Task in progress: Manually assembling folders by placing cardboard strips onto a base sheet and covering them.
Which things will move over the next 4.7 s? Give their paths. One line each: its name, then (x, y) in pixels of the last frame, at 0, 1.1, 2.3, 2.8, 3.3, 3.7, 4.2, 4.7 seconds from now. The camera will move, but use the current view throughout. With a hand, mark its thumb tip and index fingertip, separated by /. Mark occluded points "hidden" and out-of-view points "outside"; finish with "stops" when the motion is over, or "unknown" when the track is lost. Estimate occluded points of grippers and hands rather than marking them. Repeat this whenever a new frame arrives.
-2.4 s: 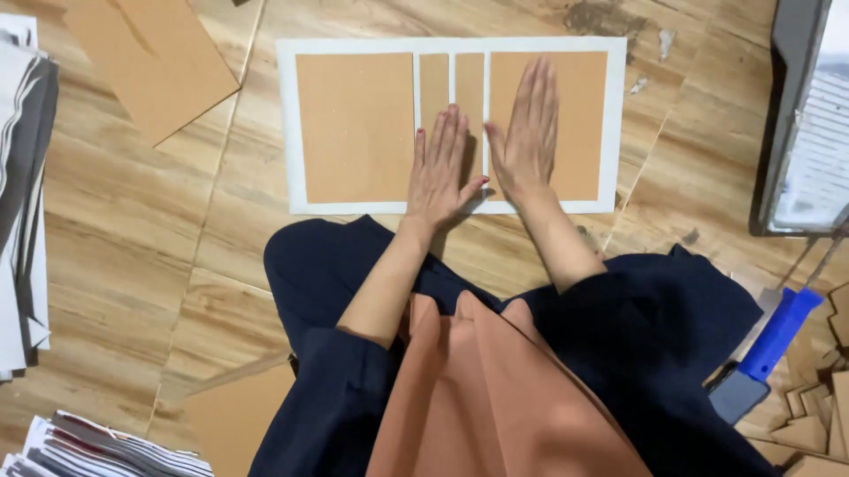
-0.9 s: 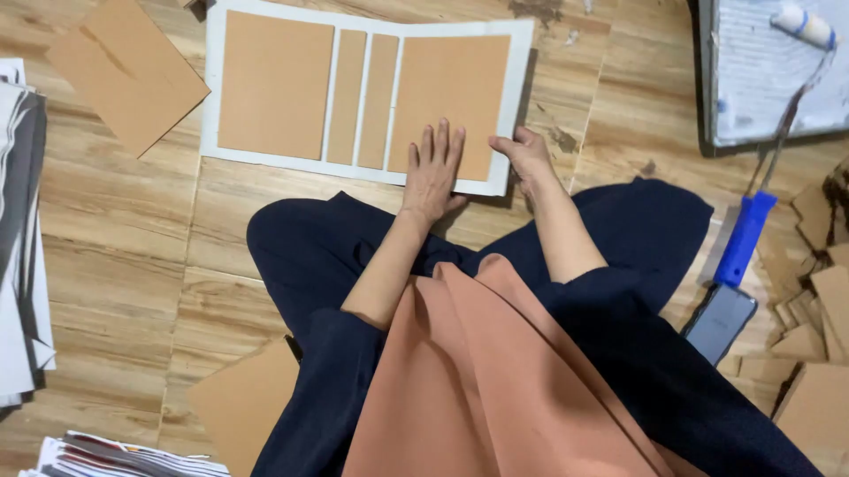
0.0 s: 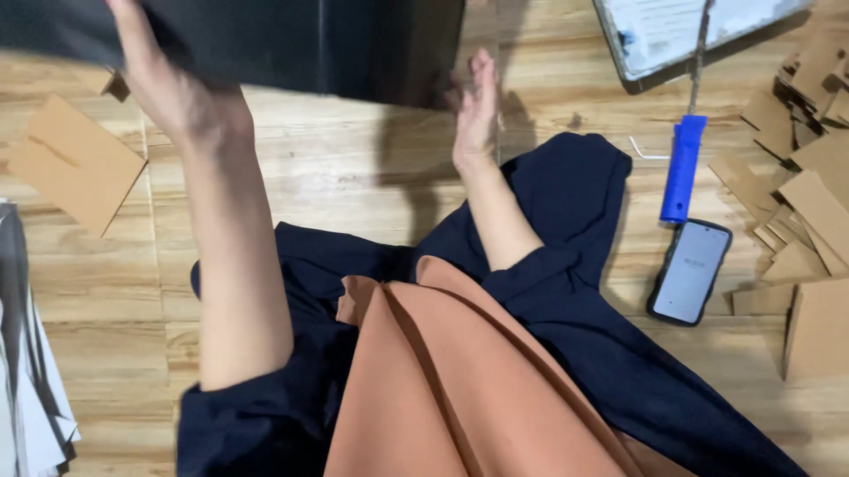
black folder cover with cardboard panels inside: (252, 40) (336, 119) (327, 117) (329, 124) (333, 126) (318, 121) (329, 117) (337, 118)
black wiping cloth: hidden hidden (356, 133) (341, 78) (319, 152) (290, 172) (254, 197) (221, 221)
right hand: (492, 69)/(482, 50) (629, 123)/(630, 94) (363, 147)/(370, 147) (340, 80)/(327, 83) (339, 159)/(328, 159) (278, 139)/(268, 139) (217, 150)/(226, 149) (247, 217)/(246, 220)

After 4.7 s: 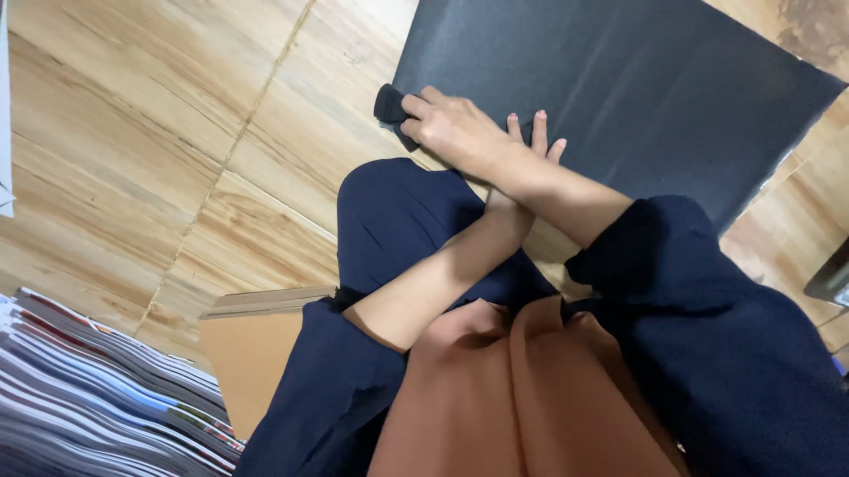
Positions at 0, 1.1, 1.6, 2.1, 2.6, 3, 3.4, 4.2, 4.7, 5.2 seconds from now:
black folder cover with cardboard panels inside: (610, 99) (608, 75) (609, 89) (610, 93) (611, 100) (610, 100) (596, 106) (596, 102) (606, 95) (612, 102)
black wiping cloth: (393, 109) hidden (732, 25) (765, 70) (783, 103) (728, 149) (571, 157) (722, 187) (769, 92) (575, 26)
left hand: (555, 194)/(561, 142) (549, 161)/(566, 135) (526, 171)/(566, 138) (517, 175)/(572, 137) (517, 177)/(574, 136) (521, 181)/(577, 136) (528, 161)/(564, 126) (532, 165)/(571, 86) (532, 167)/(581, 78) (531, 165)/(578, 76)

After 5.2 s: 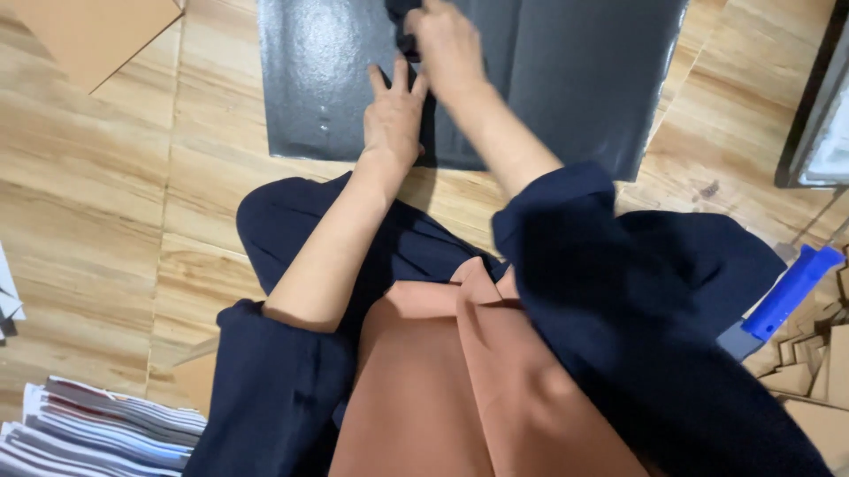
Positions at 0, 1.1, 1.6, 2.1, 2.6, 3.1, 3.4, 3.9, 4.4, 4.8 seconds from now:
black folder cover with cardboard panels inside: (467, 73) (468, 67) (476, 71) (484, 67) (489, 78) (483, 69) (462, 60) (476, 74) outside (482, 54)
black wiping cloth: (403, 20) (730, 116) (759, 115) (748, 121) stops
left hand: (421, 155)/(424, 61) (361, 156)/(333, 101) (329, 123)/(268, 105) (319, 120)/(274, 109) (459, 188)/(431, 115) (541, 199)/(539, 129) (537, 187)/(526, 118) (508, 130)/(542, 65) (501, 15)/outside (405, 121)/(395, 123)
right hand: (420, 36)/(422, 37) (692, 149)/(755, 125) (769, 108)/(768, 117) (633, 120)/(673, 119) (630, 129)/(661, 127) (632, 112)/(664, 119) (610, 113)/(635, 117) (748, 90)/(639, 100) (733, 106)/(660, 100) (715, 127)/(640, 109)

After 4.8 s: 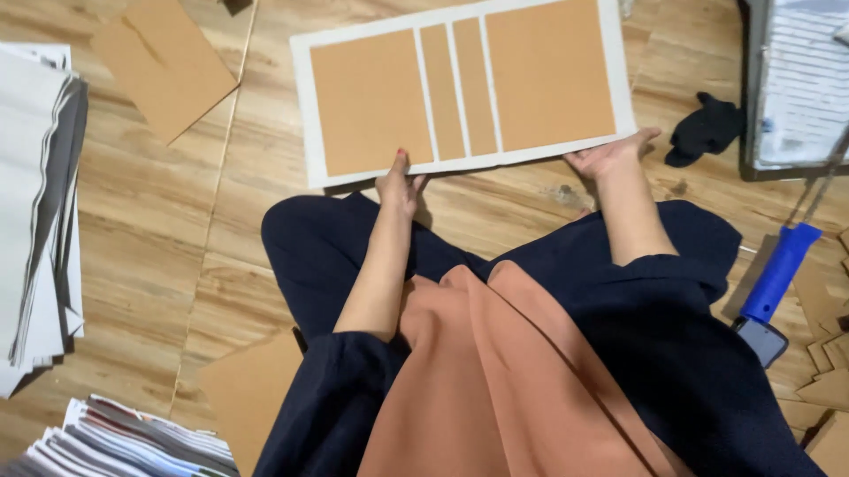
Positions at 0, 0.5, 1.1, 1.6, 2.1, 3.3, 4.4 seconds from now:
black folder cover with cardboard panels inside: (458, 89) (467, 68) outside hidden hidden hidden hidden
cardboard sheet with a streak stain: (163, 66) (163, 66) (163, 66) (163, 66) (182, 82) (350, 139) (417, 139)
stack of cardboard sheets: (249, 391) (249, 391) (249, 391) (249, 391) (249, 391) (284, 394) (207, 284)
left hand: (404, 148)/(398, 155) (386, 133)/(373, 131) outside (248, 134)/(244, 130) (202, 120)/(166, 139) (235, 392)/(191, 399) (176, 308)/(146, 330)
right hand: (656, 122)/(598, 122) (597, 101)/(630, 100) outside (571, 104)/(572, 101) (549, 114)/(559, 95) (413, 162)/(420, 126) (469, 169)/(493, 145)

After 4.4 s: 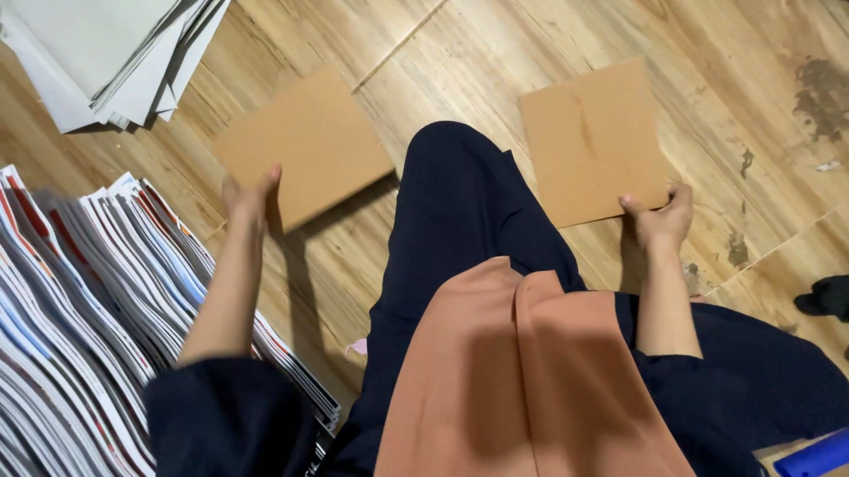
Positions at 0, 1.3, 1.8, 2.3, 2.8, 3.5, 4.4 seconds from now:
cardboard sheet with a streak stain: (593, 142) (684, 96) (693, 103) (769, 104) (743, 160) (678, 118) (691, 109)
stack of cardboard sheets: (305, 148) (649, 107) (664, 112) (741, 117) (723, 167) (670, 128) (679, 116)
bundle of cardboard strips: (663, 51) (663, 51) (663, 51) (663, 51) (630, 95) (542, 37) (542, 37)
left hand: (284, 158)/(239, 160) (607, 148)/(556, 141) (648, 87)/(596, 94) (690, 137)/(648, 116) (656, 129)/(613, 84) (632, 115)/(607, 77) (646, 162)/(631, 63)
right hand: (621, 199)/(661, 192) (676, 197)/(675, 205) (686, 156)/(685, 153) (791, 176)/(796, 161) (775, 211)/(779, 189) (718, 165)/(775, 117) (673, 214)/(774, 144)

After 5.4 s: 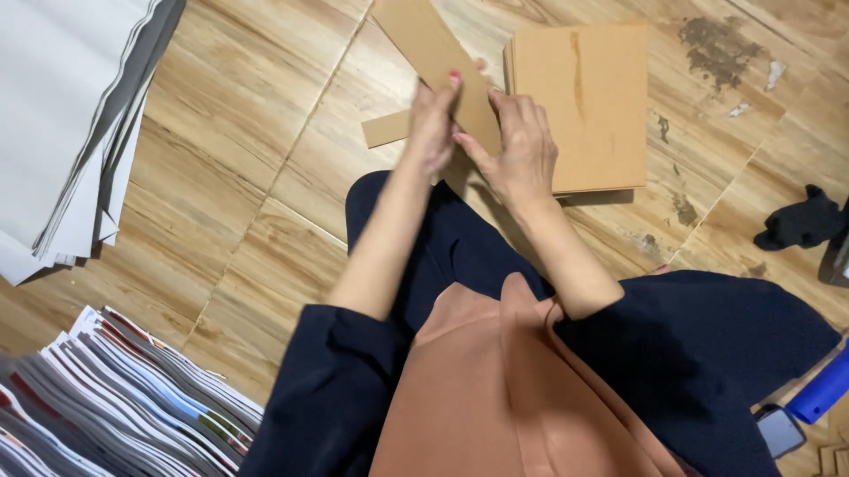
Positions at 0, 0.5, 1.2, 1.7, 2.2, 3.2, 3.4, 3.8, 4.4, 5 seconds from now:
bundle of cardboard strips: (440, 64) (467, 95) (449, 109) (457, 99) (464, 93) (462, 106) (469, 106) (478, 107) (467, 104) (469, 102)
cardboard strip: hidden (480, 91) (539, 97) (532, 97) stops
cardboard strip: hidden hidden hidden hidden (469, 81) (565, 96) stops
cardboard strip: hidden hidden hidden hidden hidden hidden hidden (488, 95) (601, 96) (599, 91)
left hand: (458, 75)/(450, 57) (478, 114)/(490, 100) (457, 105)/(449, 91) (452, 97)/(453, 82) (455, 94)/(472, 82) (454, 97)/(457, 85) (450, 98)/(459, 90) (478, 114)/(484, 101) (469, 106)/(477, 92) (466, 104)/(477, 89)
right hand: (467, 131)/(495, 96) (484, 144)/(511, 128) (522, 131)/(558, 120) (504, 124)/(542, 108) (478, 139)/(504, 113) (550, 137)/(586, 121) (558, 127)/(581, 118) (498, 154)/(527, 129) (587, 133)/(622, 108) (544, 128)/(563, 115)

